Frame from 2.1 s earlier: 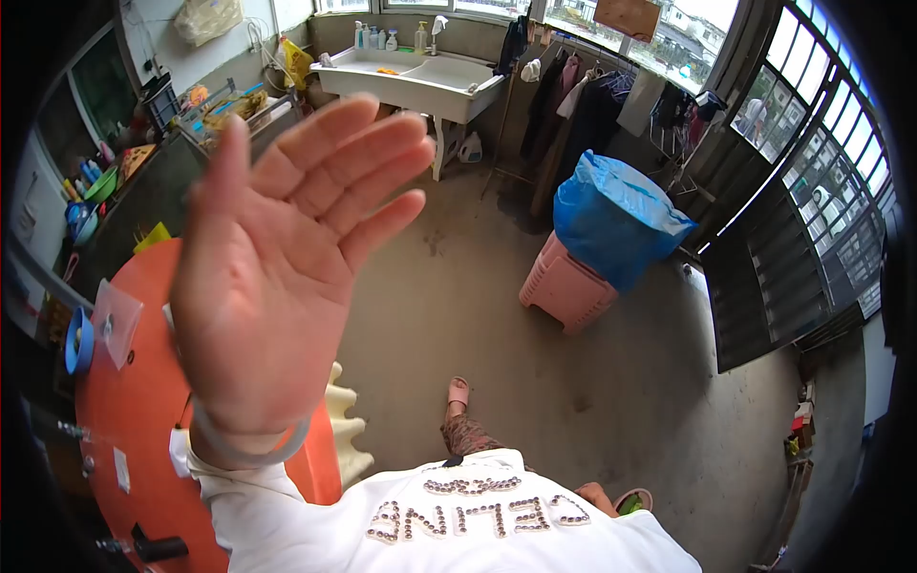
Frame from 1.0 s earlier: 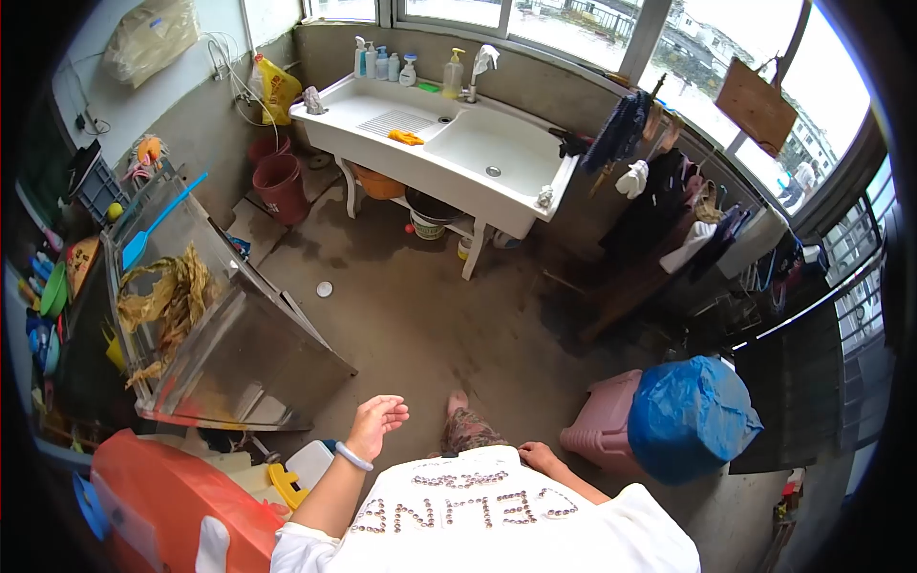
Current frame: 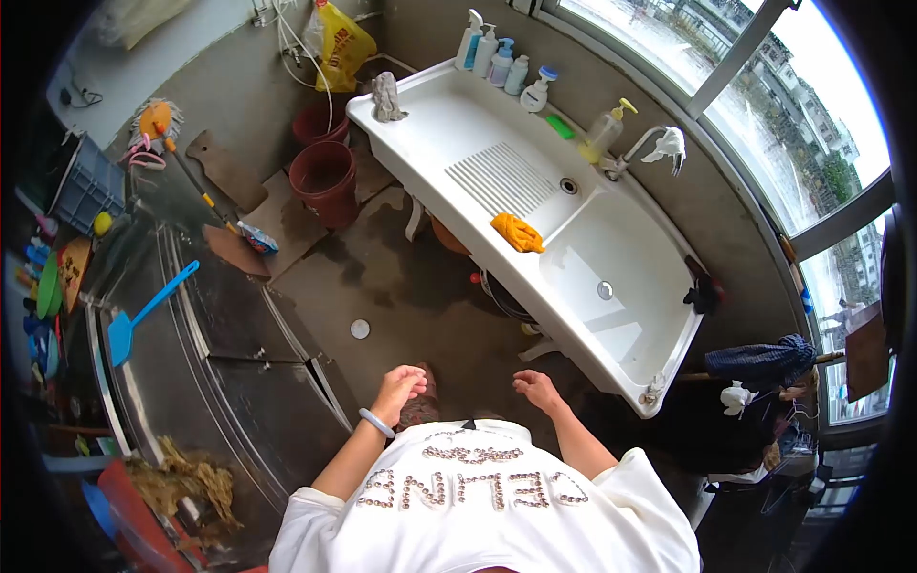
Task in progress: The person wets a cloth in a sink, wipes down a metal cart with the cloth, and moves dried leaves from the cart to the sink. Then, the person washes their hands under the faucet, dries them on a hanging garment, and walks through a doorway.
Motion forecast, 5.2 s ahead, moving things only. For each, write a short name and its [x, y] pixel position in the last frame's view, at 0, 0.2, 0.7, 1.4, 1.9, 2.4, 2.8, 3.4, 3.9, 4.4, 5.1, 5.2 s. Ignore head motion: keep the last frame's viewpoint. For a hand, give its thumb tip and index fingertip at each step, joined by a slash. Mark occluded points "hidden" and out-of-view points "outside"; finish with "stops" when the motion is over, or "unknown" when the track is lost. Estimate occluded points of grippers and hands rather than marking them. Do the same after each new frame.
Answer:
orange cloth: [517, 232] [517, 232] [508, 223] [598, 252] [520, 205] [475, 175] stops
black cloth: [699, 294] [699, 294] [699, 294] [699, 294] [699, 294] [699, 294] [643, 278] [593, 291] [622, 279] [605, 294] stops
left hand: [419, 372]/[423, 374] [393, 322]/[399, 323] [415, 323]/[418, 324] [577, 255]/[573, 265] [545, 186]/[540, 182] [511, 244]/[492, 215] stops
right hand: [518, 383]/[517, 377] [513, 316]/[511, 310] [510, 226]/[519, 216] [613, 257]/[613, 246] [655, 270]/[656, 262] [704, 301]/[710, 300] [668, 285]/[668, 285] [598, 283]/[600, 283] [620, 291]/[627, 294] [614, 293]/[615, 292] [617, 300]/[632, 303] [593, 299]/[607, 294]

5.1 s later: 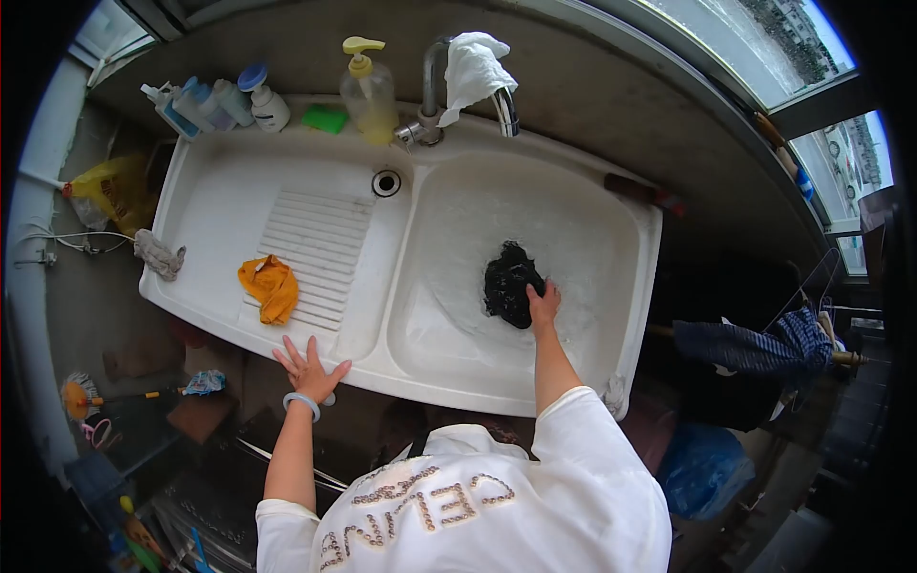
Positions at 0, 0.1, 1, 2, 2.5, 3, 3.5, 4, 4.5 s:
black cloth: [512, 284] [504, 281] [517, 314] [536, 317] [500, 332] [445, 344] [308, 383] [222, 394] [183, 415]
blue fly swatter: [199, 552] [199, 552] [199, 552] [199, 552] [199, 552] [199, 552] [199, 552] [199, 552] [215, 564]
left hand: [349, 370]/[309, 340] [349, 368]/[309, 338] [505, 283]/[506, 273] [549, 313]/[541, 309] [521, 301]/[508, 289] [439, 338]/[425, 312] [286, 381]/[263, 360] [192, 536]/[196, 512] [206, 557]/[204, 550]
right hand: [529, 289]/[551, 279] [494, 310]/[512, 287] [541, 296]/[531, 287] [487, 339]/[493, 323] [474, 352]/[492, 311] [472, 322]/[471, 302] [319, 355]/[309, 335] [212, 368]/[210, 361] [170, 391]/[174, 393]

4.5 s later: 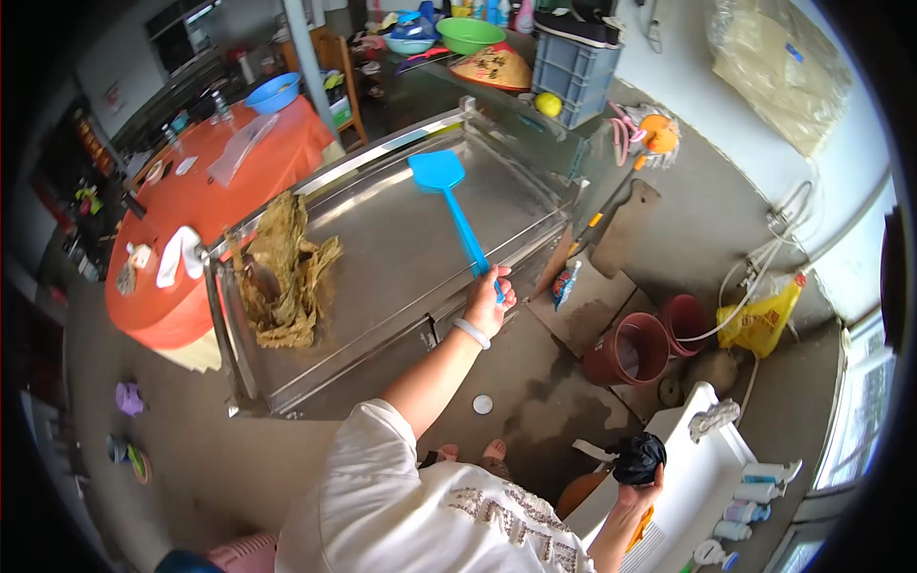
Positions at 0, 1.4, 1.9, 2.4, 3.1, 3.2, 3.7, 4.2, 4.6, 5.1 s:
black cloth: [639, 458] [512, 202] [464, 156] [487, 179] [468, 140] [486, 155] [437, 145] [437, 138] [363, 195] [481, 192]
blue fly swatter: [456, 212] [330, 185] [315, 196] [313, 201] [325, 199] [322, 199] [338, 194] [336, 196] [328, 197] [337, 191]
left hand: [495, 266]/[505, 275] [386, 278]/[389, 301] stops
right hand: [661, 464]/[653, 446] [519, 233]/[511, 215] [460, 176]/[457, 161] [495, 202]/[494, 183] [469, 158]/[474, 144] [486, 176]/[490, 159] [421, 152]/[426, 137] [437, 141]/[436, 131] [364, 218]/[354, 208] [501, 214]/[493, 199]

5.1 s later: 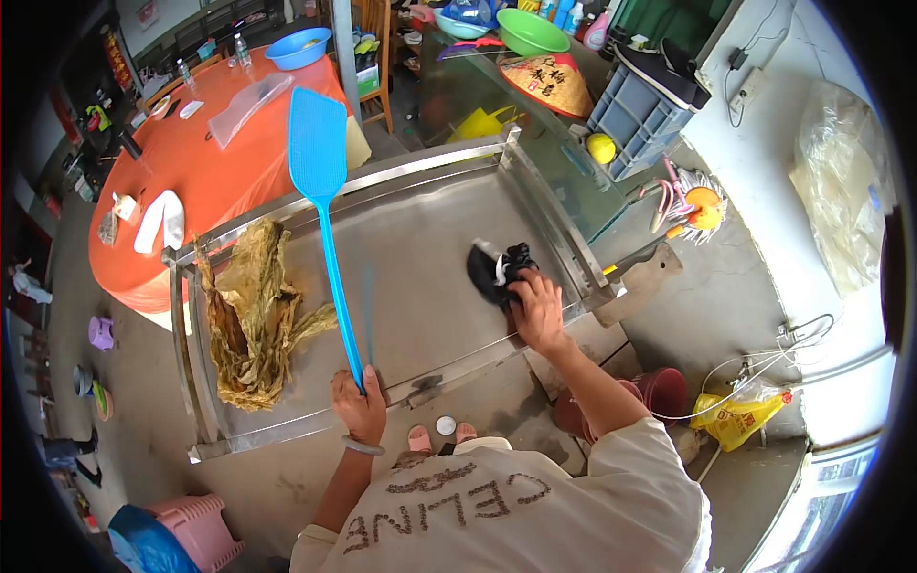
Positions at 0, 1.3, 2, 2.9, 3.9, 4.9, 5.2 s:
black cloth: [502, 272] [556, 233] [427, 142] [487, 140] [509, 135] [524, 155] [521, 126]
left hand: [368, 368]/[364, 384] [364, 360]/[361, 375] [367, 359]/[360, 372] [364, 364]/[360, 378] [366, 361]/[359, 366] stops
right hand: [517, 304]/[513, 287] [578, 251]/[566, 233] [424, 154]/[420, 138] [513, 162]/[500, 144] [501, 113]/[504, 106] [525, 148]/[539, 136] [527, 109]/[533, 103]

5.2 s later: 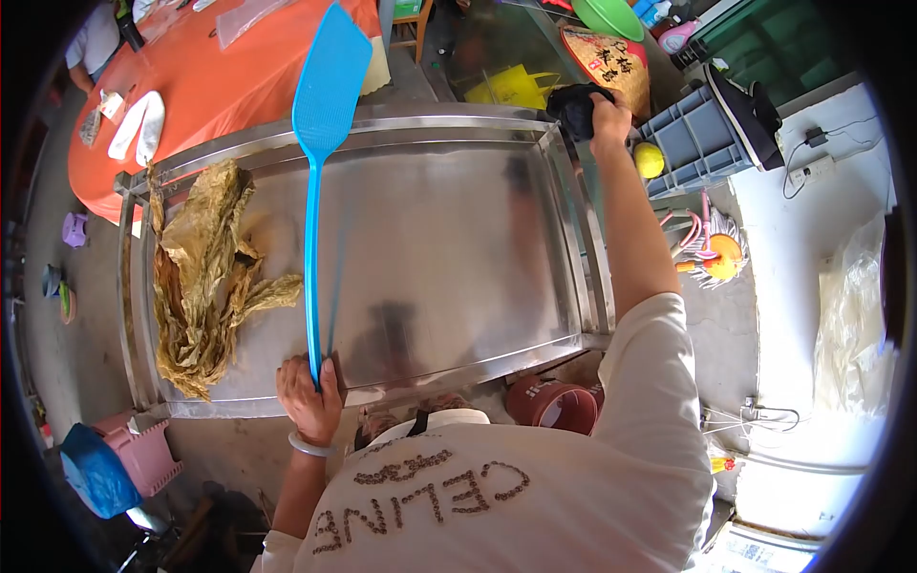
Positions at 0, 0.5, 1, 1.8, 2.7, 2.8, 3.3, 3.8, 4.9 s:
black cloth: [577, 109] [625, 120] [571, 123] [616, 299] [580, 179] [573, 170] [540, 157] [565, 165] [584, 311]
blue fly swatter: [314, 183] [312, 184] [313, 186] [314, 183] [301, 186] [294, 187] [280, 199] [282, 199] [297, 183]
right hand: [592, 93]/[600, 89] [632, 104]/[645, 92] [565, 131]/[585, 107] [617, 302]/[617, 278] [593, 185]/[594, 159] [578, 176]/[577, 153] [544, 147]/[559, 126] [559, 150]/[557, 145] [585, 329]/[574, 300]

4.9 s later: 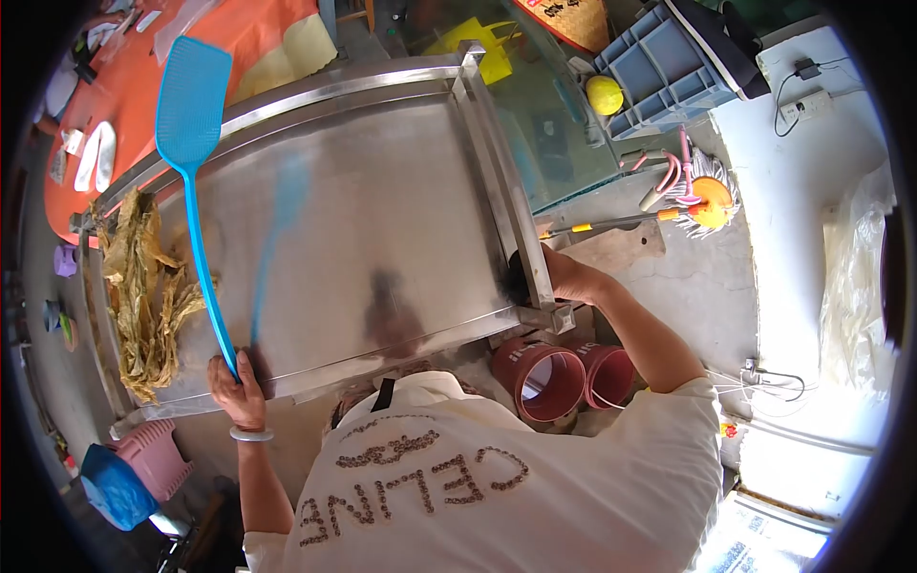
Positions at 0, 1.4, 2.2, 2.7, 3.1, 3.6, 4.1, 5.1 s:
black cloth: [521, 276] [559, 316] [402, 252] [468, 282] [502, 384] [529, 303] [554, 300] [562, 292]
blue fly swatter: [191, 193] [212, 203] [209, 226] [229, 217] [224, 224] [216, 215] stops
left hand: [238, 354]/[237, 357] [239, 358]/[235, 372] [237, 377]/[232, 383] [248, 372]/[242, 379] stops
right hand: [522, 298]/[511, 264] [550, 301]/[545, 286] [414, 282]/[411, 250] [473, 309]/[484, 301] [514, 387]/[529, 372] [531, 327]/[539, 300] [558, 290]/[555, 282] [581, 286]/[575, 273]

